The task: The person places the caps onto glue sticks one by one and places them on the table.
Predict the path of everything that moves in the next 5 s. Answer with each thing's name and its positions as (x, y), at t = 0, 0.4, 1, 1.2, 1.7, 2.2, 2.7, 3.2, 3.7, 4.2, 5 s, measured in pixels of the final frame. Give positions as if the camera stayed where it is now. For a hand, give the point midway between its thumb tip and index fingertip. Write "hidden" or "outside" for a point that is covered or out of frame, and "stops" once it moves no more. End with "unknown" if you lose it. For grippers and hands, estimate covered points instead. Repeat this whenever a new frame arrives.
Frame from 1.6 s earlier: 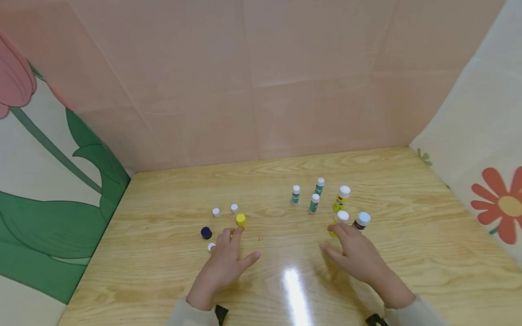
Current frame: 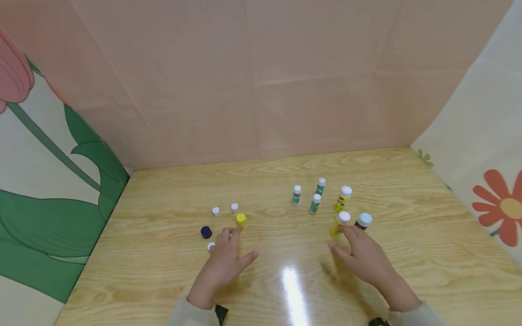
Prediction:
left hand: (263, 238) (261, 238) (261, 238) (260, 238) (257, 236) (255, 236) (256, 236) (255, 236) (254, 235) stops
right hand: (346, 236) (348, 235) (348, 234) (348, 234) (349, 232) (350, 231) (351, 232) (354, 230) (355, 229) (354, 228) (353, 224)

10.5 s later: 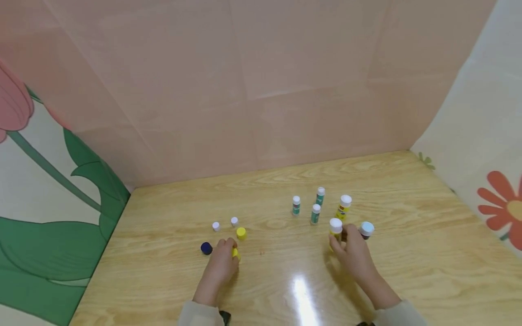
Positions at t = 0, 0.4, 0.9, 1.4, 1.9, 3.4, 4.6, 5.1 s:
yellow glue stick: (336, 234) (336, 235) (333, 235) (331, 236) (330, 238) (322, 247) (317, 252) (315, 254)
yellow glue stick cap: (235, 253) (238, 251) (244, 250) (247, 250) (251, 250) (260, 251) (269, 255) (271, 256)
left hand: (251, 252) (253, 249) (257, 248) (261, 247) (264, 247) (273, 249) (281, 253) (283, 254)
right hand: (348, 234) (348, 233) (345, 234) (343, 236) (341, 237) (331, 248) (327, 253) (324, 255)

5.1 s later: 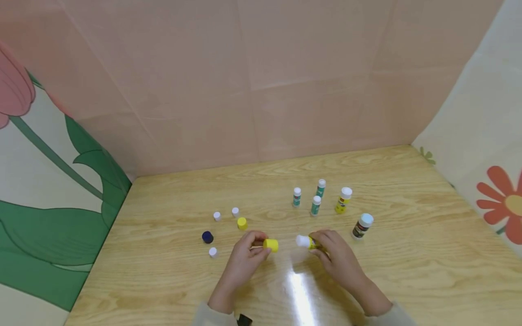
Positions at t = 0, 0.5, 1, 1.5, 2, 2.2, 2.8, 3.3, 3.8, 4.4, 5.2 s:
yellow glue stick: (315, 244) (313, 246) (312, 247) (312, 248) (310, 248) (310, 249) (308, 250) (308, 251) stops
yellow glue stick cap: (272, 244) (274, 245) (276, 245) (278, 246) (280, 247) (281, 248) (282, 249) (284, 250) stops
left hand: (283, 243) (285, 243) (286, 244) (289, 246) (292, 247) (292, 248) (293, 249) (294, 249) (295, 250) stops

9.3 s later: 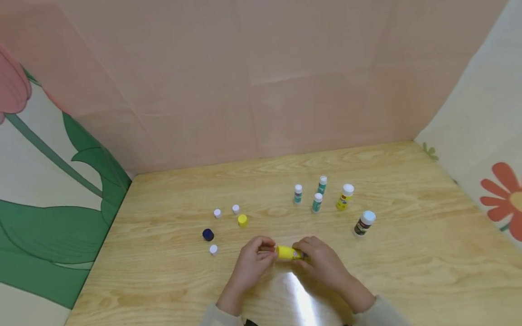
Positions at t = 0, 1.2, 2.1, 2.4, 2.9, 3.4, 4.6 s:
left hand: (289, 249) (272, 243) (263, 242) (261, 241) (257, 240) (254, 240) (244, 240)

